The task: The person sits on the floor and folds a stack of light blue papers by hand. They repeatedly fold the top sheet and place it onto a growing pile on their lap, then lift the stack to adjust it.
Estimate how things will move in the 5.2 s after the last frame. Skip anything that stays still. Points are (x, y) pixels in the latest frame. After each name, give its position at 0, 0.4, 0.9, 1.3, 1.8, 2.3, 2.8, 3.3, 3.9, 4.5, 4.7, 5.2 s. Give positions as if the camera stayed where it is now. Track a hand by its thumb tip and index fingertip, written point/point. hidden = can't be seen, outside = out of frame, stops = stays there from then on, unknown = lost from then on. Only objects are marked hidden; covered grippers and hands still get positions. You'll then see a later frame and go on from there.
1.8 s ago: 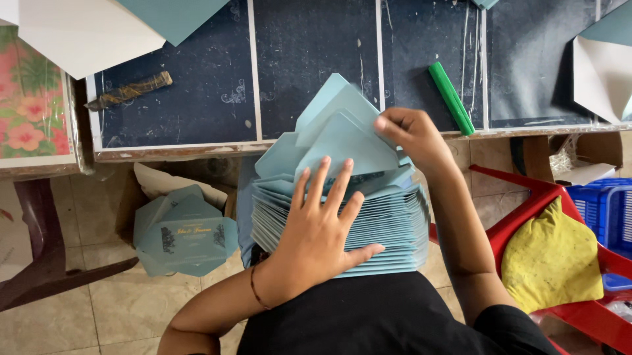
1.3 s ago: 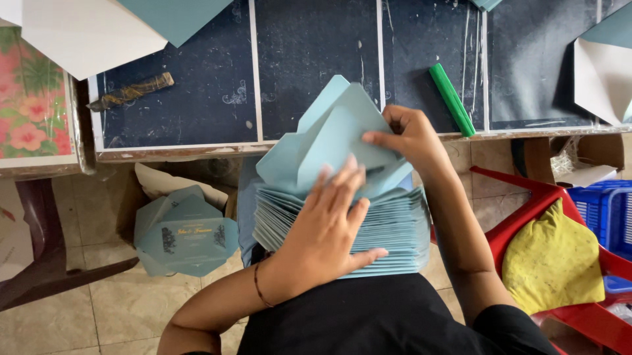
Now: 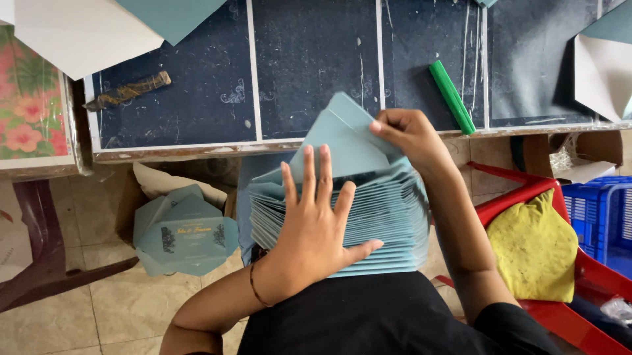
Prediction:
stack of light blue envelope papers: (339, 197) (339, 196) (339, 192) (338, 197) (339, 191) (338, 188) (338, 193) (342, 205) (332, 166) (286, 123) (301, 125) (338, 164)
left hand: (385, 243)/(348, 186) (385, 248)/(358, 189) (384, 251)/(358, 188) (386, 244)/(361, 177) (383, 244)/(356, 178) (388, 245)/(354, 192) (388, 250)/(359, 191) (390, 253)/(358, 189) (342, 182)/(332, 131) (215, 118)/(211, 104) (223, 136)/(213, 139) (292, 209)/(279, 177)
right hand: (367, 124)/(382, 142) (364, 130)/(380, 135) (374, 112)/(383, 106) (362, 157)/(367, 145) (366, 139)/(368, 145) (360, 141)/(370, 131) (362, 130)/(386, 145) (360, 137)/(353, 133) (395, 121)/(394, 105) (419, 156)/(410, 156) (373, 201)/(375, 144) (375, 180)/(393, 156)

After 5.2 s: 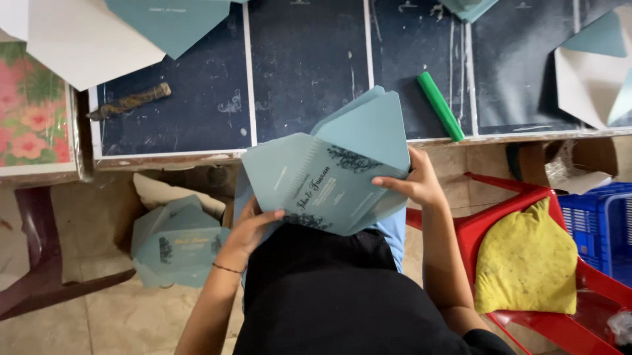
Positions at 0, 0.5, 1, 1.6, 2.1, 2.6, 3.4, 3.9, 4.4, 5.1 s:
stack of light blue envelope papers: (331, 170) (325, 166) (324, 165) (321, 160) (322, 164) (320, 166) (317, 167) (318, 169) (317, 165) (323, 168)
left hand: (286, 215)/(274, 184) (294, 212)/(276, 195) (286, 200)/(263, 175) (349, 205)/(347, 207) (341, 210)/(341, 157) (341, 198)/(337, 200) (346, 205)/(341, 208) (341, 222)/(353, 191) (331, 201)/(365, 186) (346, 214)/(346, 205)
right hand: (366, 184)/(383, 160) (357, 164)/(375, 139) (357, 173)/(354, 151) (361, 182)/(357, 177) (357, 159)/(386, 164) (367, 163)/(360, 170) (365, 168)/(367, 176) (374, 125)/(376, 106) (357, 155)/(354, 108) (376, 138)/(375, 104)

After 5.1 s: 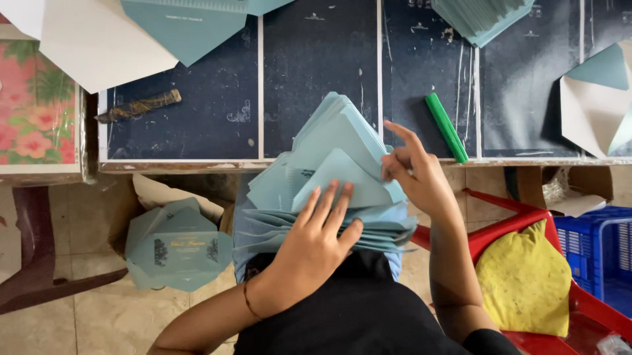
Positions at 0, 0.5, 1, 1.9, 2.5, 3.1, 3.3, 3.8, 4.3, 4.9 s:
left hand: (351, 232)/(352, 224) (350, 231)/(347, 225) (346, 228)/(345, 225) (351, 228)/(351, 230) (347, 231)/(348, 231) (344, 230)/(367, 210) (346, 239)/(348, 240) (348, 258)/(348, 222) (349, 258)/(367, 203) (351, 265)/(361, 215)
right hand: (385, 158)/(385, 124) (360, 195)/(362, 158) (364, 218)/(357, 208) (368, 178)/(367, 181) (374, 177)/(367, 167) (365, 181)/(358, 151) (371, 188)/(359, 167) (369, 183)/(386, 187) (372, 152)/(379, 129) (367, 187)/(360, 169)

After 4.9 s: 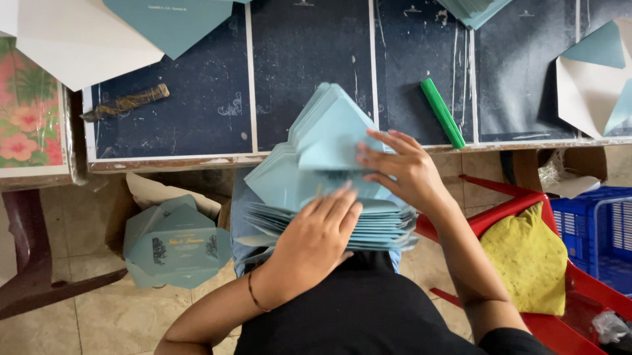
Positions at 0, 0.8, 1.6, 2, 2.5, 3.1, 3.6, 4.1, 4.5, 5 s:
stack of light blue envelope papers: (330, 180) (329, 181) (330, 182) (330, 181) (329, 184) (330, 184) (330, 182) (330, 185) (331, 186) (332, 194)
left hand: (349, 255)/(358, 204) (350, 255)/(354, 209) (350, 257)/(354, 205) (351, 254)/(360, 200) (353, 250)/(363, 199) (351, 258)/(353, 216) (354, 253)/(348, 213) (352, 268)/(378, 206) (350, 263)/(354, 215) (379, 269)/(356, 226)
right hand: (364, 176)/(356, 158) (372, 183)/(371, 176) (367, 141)/(369, 116) (368, 163)/(354, 137) (366, 178)/(352, 144) (375, 151)/(378, 138) (368, 176)/(390, 182) (371, 136)/(372, 124) (359, 168)/(357, 150) (375, 188)/(369, 176)

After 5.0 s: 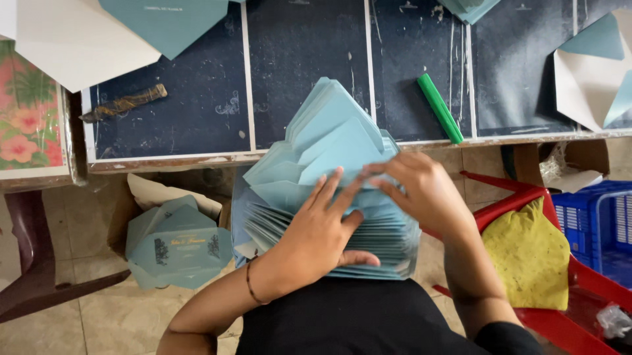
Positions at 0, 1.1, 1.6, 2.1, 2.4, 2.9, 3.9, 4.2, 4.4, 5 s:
left hand: (377, 263)/(354, 221) (373, 250)/(361, 194) (376, 248)/(352, 211) (373, 249)/(354, 209) (371, 249)/(350, 210) (368, 254)/(356, 208) (372, 249)/(351, 215) (377, 244)/(346, 213) (374, 249)/(354, 207) (375, 250)/(354, 207)
right hand: (372, 183)/(366, 171) (349, 174)/(342, 134) (372, 155)/(373, 153) (365, 129)/(374, 148) (351, 157)/(362, 158) (349, 151)/(350, 132) (349, 175)/(346, 132) (362, 224)/(349, 183) (365, 169)/(360, 135) (376, 174)/(374, 161)

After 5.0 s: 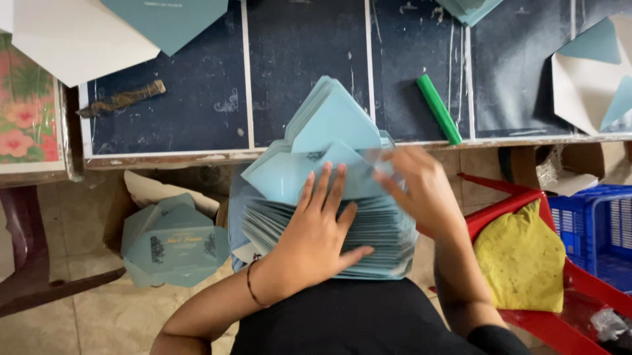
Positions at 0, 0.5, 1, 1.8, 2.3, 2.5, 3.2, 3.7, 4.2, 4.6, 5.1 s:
left hand: (373, 251)/(352, 207) (371, 248)/(344, 211) (370, 253)/(354, 207) (373, 251)/(353, 209) (372, 250)/(346, 208) (373, 252)/(356, 198) (367, 248)/(345, 204) (370, 251)/(351, 198) (370, 247)/(347, 199) (369, 251)/(351, 195) (369, 252)/(356, 194)
right hand: (375, 174)/(374, 161) (347, 155)/(370, 165) (361, 130)/(359, 111) (374, 162)/(387, 159) (352, 147)/(380, 157) (366, 119)/(367, 129) (347, 211)/(342, 167) (366, 135)/(369, 101) (357, 136)/(363, 125) (358, 143)/(375, 110) (358, 135)/(368, 109)

